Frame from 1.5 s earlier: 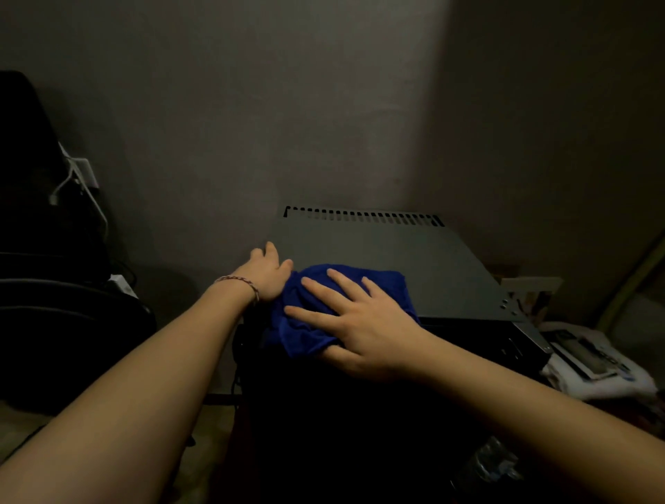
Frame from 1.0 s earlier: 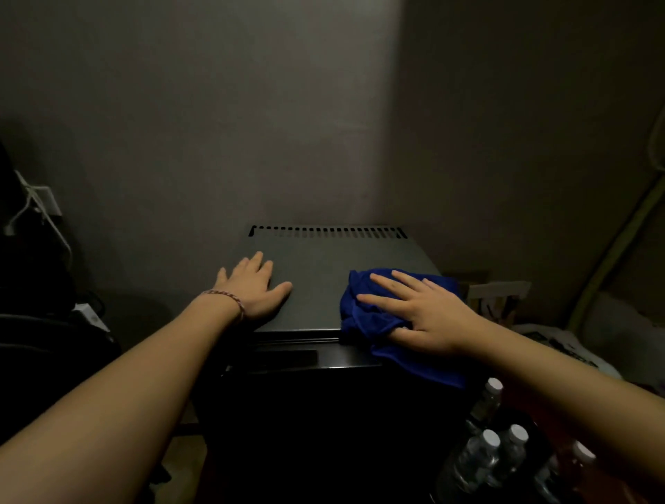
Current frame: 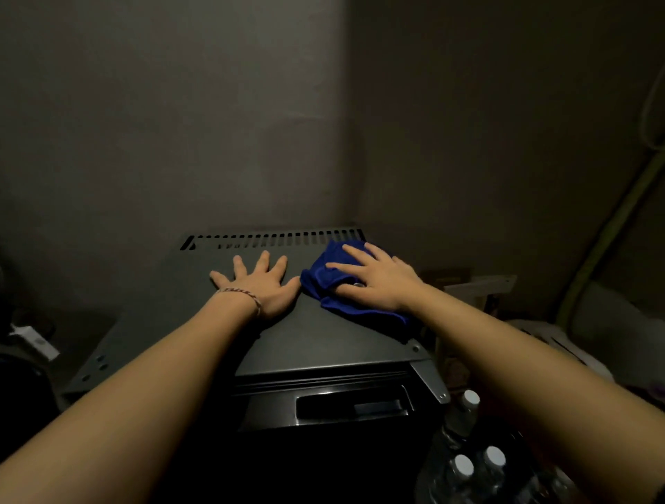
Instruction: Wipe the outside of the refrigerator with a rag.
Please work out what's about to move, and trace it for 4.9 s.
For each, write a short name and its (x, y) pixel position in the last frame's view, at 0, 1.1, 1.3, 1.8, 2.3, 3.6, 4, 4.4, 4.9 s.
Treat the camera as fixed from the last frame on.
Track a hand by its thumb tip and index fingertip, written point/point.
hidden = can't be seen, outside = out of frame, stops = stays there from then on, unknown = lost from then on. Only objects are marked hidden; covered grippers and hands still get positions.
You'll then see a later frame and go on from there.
blue rag: (351, 281) (403, 281) (425, 286) (398, 287) (386, 263) (368, 272) (411, 316) (387, 266) (377, 310)
left hand: (302, 276)/(284, 255) (357, 276)/(331, 259) (363, 283)/(333, 264) (363, 270)/(334, 268) (358, 260)/(335, 251) (360, 267)/(342, 252) (361, 268)/(343, 251) (369, 275)/(340, 254) (367, 267)/(346, 251)
right hand: (333, 286)/(328, 262) (398, 295)/(385, 260) (432, 299)/(396, 258) (388, 280)/(382, 279) (381, 247)/(365, 247) (373, 251)/(361, 249) (420, 316)/(393, 296) (389, 260)/(373, 246) (381, 288)/(368, 283)

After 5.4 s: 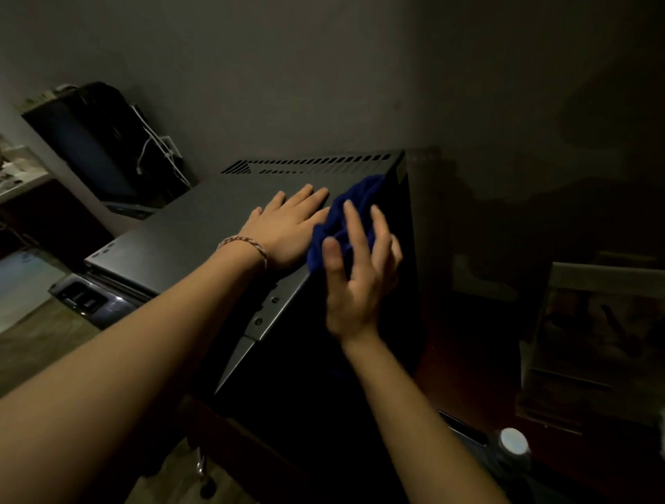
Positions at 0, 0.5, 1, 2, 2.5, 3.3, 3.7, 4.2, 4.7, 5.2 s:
blue rag: (345, 227) (399, 292) (371, 362) (403, 279) (416, 333) (358, 366) (400, 303) (382, 315) (351, 335) (374, 347)
left hand: (332, 214)/(328, 191) (338, 208)/(330, 186) (366, 248)/(358, 198) (363, 292)/(377, 242) (363, 292)/(377, 243) (361, 281)/(362, 258) (363, 279)/(366, 257) unknown
right hand: (337, 237)/(346, 205) (409, 261)/(409, 255) (369, 364)/(378, 335) (390, 279)/(392, 259) (416, 321)/(413, 318) (334, 354)/(356, 319) (390, 304)/(398, 285) unknown

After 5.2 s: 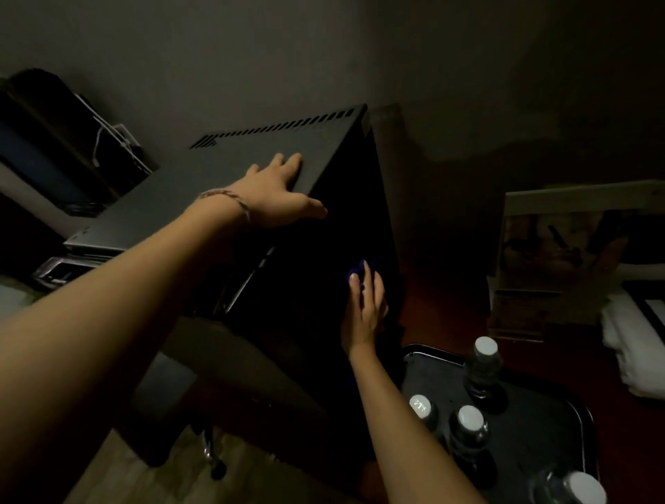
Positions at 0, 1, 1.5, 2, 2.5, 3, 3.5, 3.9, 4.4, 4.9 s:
blue rag: (359, 286) (364, 320) (334, 313) (362, 323) (304, 338) (192, 264) (170, 308) (100, 304) (103, 310) (104, 315)
left hand: (326, 211)/(300, 151) (320, 206)/(291, 163) (318, 205)/(290, 162) (320, 204)/(291, 163) (295, 204)/(282, 169) (136, 263)/(160, 220) (80, 241)/(128, 206) (97, 240)/(123, 213) (63, 263)/(92, 234) (25, 265)/(52, 248)
right hand: (348, 283)/(355, 262) (357, 311)/(365, 295) (317, 324)/(333, 295) (357, 322)/(364, 300) (278, 361)/(304, 315) (154, 284)/(210, 243) (136, 310)/(154, 281) (69, 300)/(96, 264) (105, 317)/(88, 271) (99, 308)/(76, 274)

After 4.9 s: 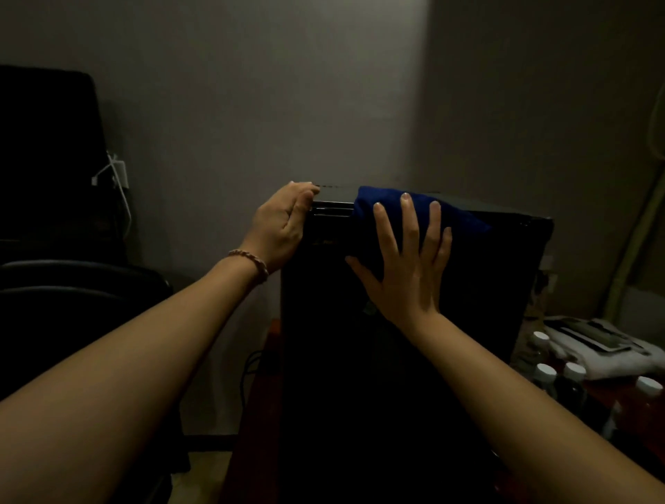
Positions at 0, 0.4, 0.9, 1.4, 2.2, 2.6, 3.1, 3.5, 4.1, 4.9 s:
blue rag: (416, 239) (388, 290) (333, 282) (451, 298) (343, 291) (392, 288) (482, 308) (473, 372) (378, 311) (383, 331)
left hand: (306, 192)/(316, 191) (306, 322)/(279, 283) (304, 346)/(284, 314) (309, 351)/(275, 320) (310, 356)/(279, 322) (323, 316)/(292, 281) (339, 322)/(326, 280) (334, 333)/(320, 293) (322, 358)/(309, 319) (321, 372)/(299, 335)
right hand: (351, 254)/(383, 205) (332, 309)/(350, 263) (291, 299)/(290, 253) (400, 290)/(430, 247) (299, 309)/(297, 260) (346, 296)/(355, 246) (435, 300)/(467, 259) (434, 358)/(465, 325) (332, 311)/(344, 271) (335, 329)/(354, 290)

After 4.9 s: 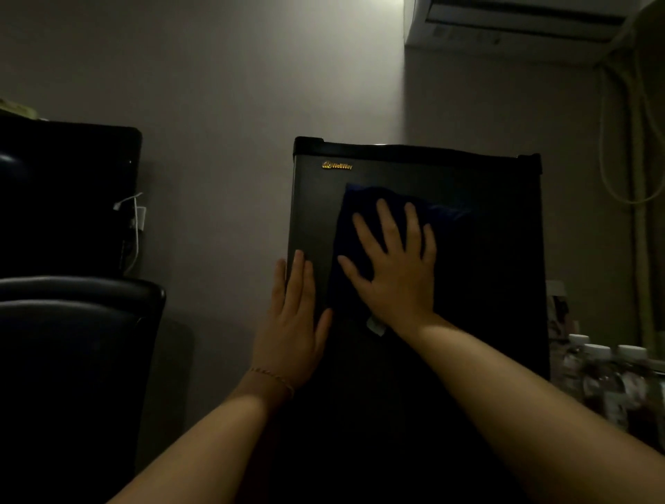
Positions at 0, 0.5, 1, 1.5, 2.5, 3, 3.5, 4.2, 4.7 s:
blue rag: (397, 258) (353, 349) (357, 287) (348, 391) (416, 406) (488, 415) (498, 402) (374, 136) (359, 139)
left hand: (330, 310)/(306, 264) (285, 343)/(286, 309) (276, 389)/(286, 340) (310, 353)/(268, 299) (343, 334)/(286, 286) (342, 334)/(284, 288) (342, 332)/(284, 288) (274, 98)/(267, 110) (376, 124)/(359, 142)
right hand: (346, 258)/(362, 215) (307, 363)/(308, 314) (307, 298)/(315, 252) (300, 424)/(301, 358) (366, 438)/(358, 381) (448, 443)/(442, 385) (455, 427)/(448, 368) (332, 140)/(339, 124) (385, 112)/(369, 122)

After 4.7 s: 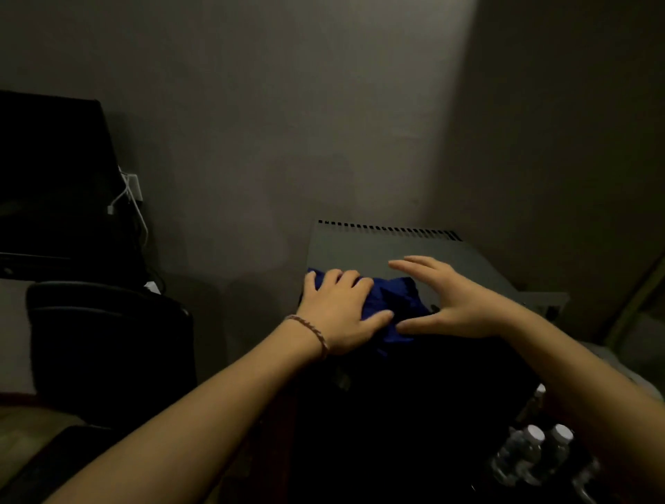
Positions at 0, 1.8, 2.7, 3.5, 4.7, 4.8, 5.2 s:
blue rag: (369, 310) (298, 259) (306, 243) (295, 276) (285, 309) (291, 297) (302, 284)
left hand: (390, 310)/(372, 284) (302, 240)/(302, 225) (309, 224)/(312, 217) (304, 260)/(302, 242) (294, 294)/(291, 270) (299, 278)/(299, 256) (308, 265)/(308, 260)
right hand: (399, 326)/(387, 264) (302, 238)/(311, 226) (311, 231)/(316, 221) (307, 223)/(310, 220) (304, 243)/(313, 227) (308, 240)/(314, 226) (307, 234)/(312, 224)

